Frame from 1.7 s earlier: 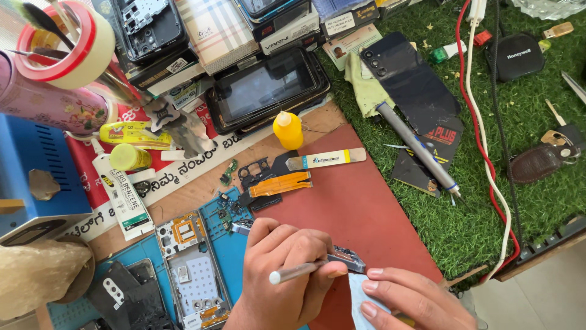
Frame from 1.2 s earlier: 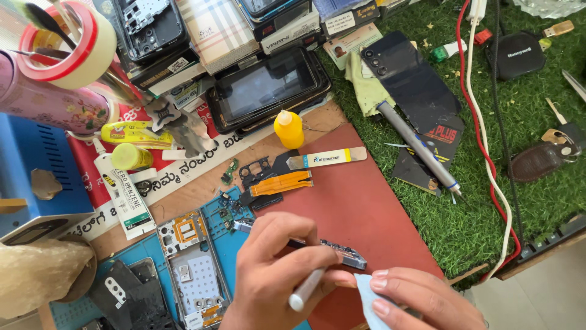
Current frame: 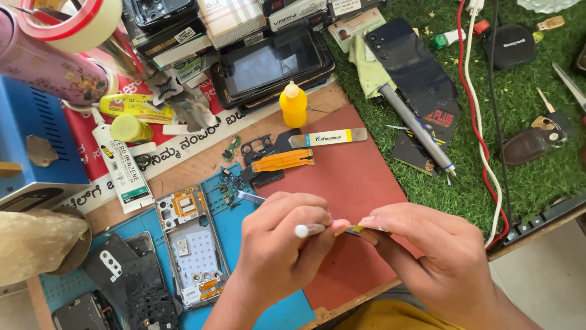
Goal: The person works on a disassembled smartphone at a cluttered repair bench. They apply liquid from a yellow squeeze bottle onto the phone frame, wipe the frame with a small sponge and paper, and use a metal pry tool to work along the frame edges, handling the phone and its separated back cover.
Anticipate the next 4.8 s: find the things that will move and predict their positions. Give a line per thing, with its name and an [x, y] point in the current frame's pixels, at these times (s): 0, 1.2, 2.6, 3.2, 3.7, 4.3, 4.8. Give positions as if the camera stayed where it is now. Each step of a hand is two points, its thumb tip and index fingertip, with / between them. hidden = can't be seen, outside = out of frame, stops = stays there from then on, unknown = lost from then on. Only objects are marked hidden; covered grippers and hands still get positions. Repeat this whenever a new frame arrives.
silver pen-shaped metal pry tool: [313, 229] [306, 241] [308, 235] [307, 242] [309, 238] [302, 231] [313, 230]
glittery yellow and pale blue pry card: [364, 228] [396, 238] [383, 213] [360, 218] [374, 209] stops
left hand: [343, 225]/[324, 225] [355, 241]/[333, 227] [357, 232]/[340, 227] [356, 238]/[337, 230] [356, 234]/[337, 227] [348, 227]/[335, 228] [344, 224]/[331, 221]
right hand: [376, 237]/[373, 219] [387, 246]/[387, 234] [373, 249]/[367, 220] [362, 245]/[352, 223] [361, 244]/[354, 224] [361, 241]/[356, 226] [365, 239]/[357, 227]

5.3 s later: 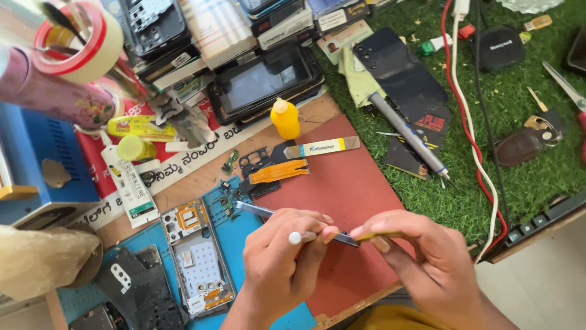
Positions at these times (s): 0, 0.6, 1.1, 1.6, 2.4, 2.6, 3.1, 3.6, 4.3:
silver pen-shaped metal pry tool: [305, 237] [317, 229] [314, 250] [312, 255] [312, 254] [313, 255] [312, 253] stops
glittery yellow and pale blue pry card: [374, 236] [343, 256] [351, 276] [349, 273] [346, 270] [346, 268] [351, 263] stops
left hand: [333, 229]/[320, 228] [333, 230]/[316, 233] [332, 244]/[318, 236] [328, 244]/[319, 237] [328, 247]/[319, 235] [330, 246]/[319, 236] [336, 245]/[320, 237] stops
right hand: [379, 245]/[375, 225] [360, 259]/[359, 252] [367, 290]/[366, 285] [359, 286]/[355, 278] [358, 284]/[352, 273] [359, 281]/[351, 270] [363, 271]/[358, 261] [353, 256]/[350, 243] [363, 262]/[354, 240]

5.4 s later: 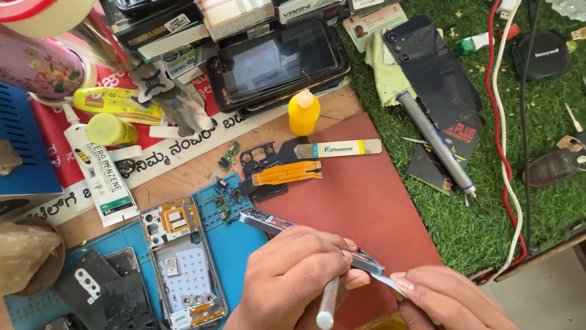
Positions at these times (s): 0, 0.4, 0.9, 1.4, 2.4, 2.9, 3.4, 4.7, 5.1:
silver pen-shaped metal pry tool: [330, 297] [326, 298] [318, 297] [320, 285] [332, 289] [333, 282] [336, 275] [326, 276] [320, 285]
glittery yellow and pale blue pry card: [390, 284] [394, 286] [397, 287] [384, 294] [363, 283] [369, 276] hidden [386, 275] [384, 280]
left hand: [366, 275]/[346, 264] [366, 272]/[342, 266] [363, 271]/[341, 260] [363, 270]/[343, 262] [338, 271]/[343, 263] [333, 268]/[343, 259] [328, 275]/[343, 260] [348, 267]/[340, 261] [353, 272]/[337, 263]
right hand: [396, 289]/[407, 278] [398, 294]/[410, 280] [403, 292]/[413, 284] [397, 306]/[404, 298] [375, 301]/[372, 288] [369, 289]/[374, 278] [369, 290]/[362, 271] [406, 297]/[395, 274] [399, 291]/[395, 272]

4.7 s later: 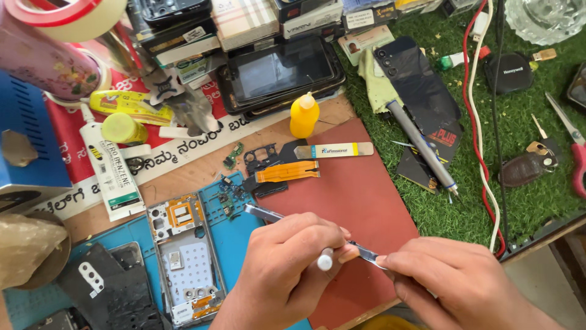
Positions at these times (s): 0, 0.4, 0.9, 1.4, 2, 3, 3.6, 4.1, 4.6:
silver pen-shaped metal pry tool: [326, 258] [321, 266] [316, 266] [318, 257] [318, 256] [318, 254] [319, 251] [327, 251] [323, 249]
glittery yellow and pale blue pry card: [379, 265] [377, 269] [375, 267] [381, 270] [375, 265] [378, 264] [372, 262] [363, 256] [379, 263]
right hand: [398, 284]/[388, 262] [392, 280]/[388, 260] [388, 282]/[384, 260] [388, 282]/[386, 265] [382, 276]/[384, 257] [383, 276]/[380, 253] [382, 273]/[380, 252] [392, 280]/[389, 267] [388, 282]/[387, 263]

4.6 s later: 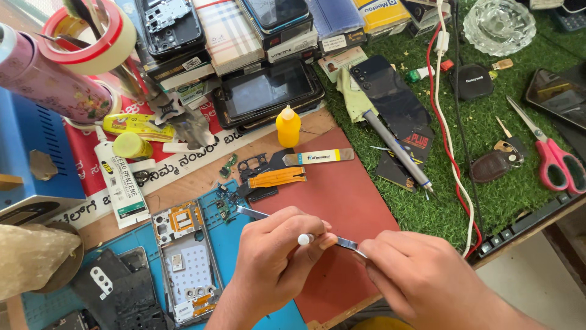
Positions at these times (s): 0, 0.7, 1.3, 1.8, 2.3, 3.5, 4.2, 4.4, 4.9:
smartphone with cracked black screen: [299, 228] [294, 230] [296, 231] [297, 229] [294, 225] [287, 224] [279, 223] [279, 223] [305, 232]
silver pen-shaped metal pry tool: [306, 239] [308, 240] [305, 236] [303, 229] [299, 224] [217, 167] [219, 156] [222, 161] [220, 167]
glittery yellow and pale blue pry card: [361, 254] [331, 249] [330, 251] hidden hidden hidden hidden hidden hidden
left hand: [332, 240]/[322, 231] [332, 238]/[322, 231] [330, 236]/[321, 232] [329, 232]/[317, 231] [325, 228]/[316, 223] [239, 167]/[250, 167] [236, 165]/[252, 164] [242, 170]/[257, 168] [236, 175]/[255, 160]
right hand: [369, 271]/[367, 253] [350, 263]/[341, 246] [354, 263]/[340, 242] [352, 257]/[350, 245] [346, 254]/[339, 242] [333, 243]/[333, 237] [326, 241]/[325, 235] [323, 240]/[323, 235] [257, 203]/[259, 177]

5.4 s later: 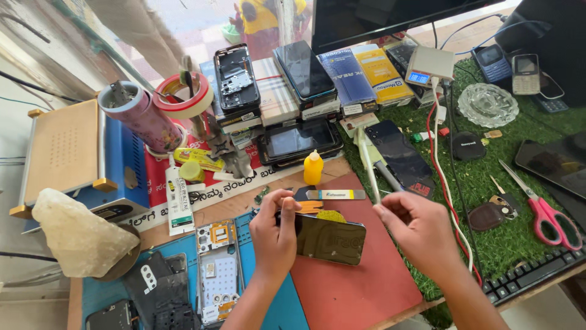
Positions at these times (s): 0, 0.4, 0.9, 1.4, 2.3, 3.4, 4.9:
smartphone with cracked black screen: [322, 238] [323, 239] [323, 231] [332, 262] [332, 263] [309, 247] [313, 246]
silver pen-shaped metal pry tool: [368, 167] [361, 186] stops
glittery yellow and pale blue pry card: [331, 216] [332, 219] [359, 224] [363, 272] [362, 268] [335, 244] [341, 239]
yellow squeeze bottle: [313, 169] [313, 169] [313, 169] [313, 169] [313, 169] [410, 275] [395, 280]
left hand: [289, 199]/[290, 195] [290, 201]/[290, 198] [282, 210]/[259, 188] [334, 234]/[335, 230] [333, 236]/[335, 233] [297, 214]/[308, 217] [303, 214]/[308, 214]
right hand: [377, 208]/[381, 204] [367, 211]/[378, 207] [355, 250]/[349, 252] [362, 268]/[370, 287] [364, 263]/[367, 285] [401, 289]/[398, 250] [388, 291]/[397, 258]

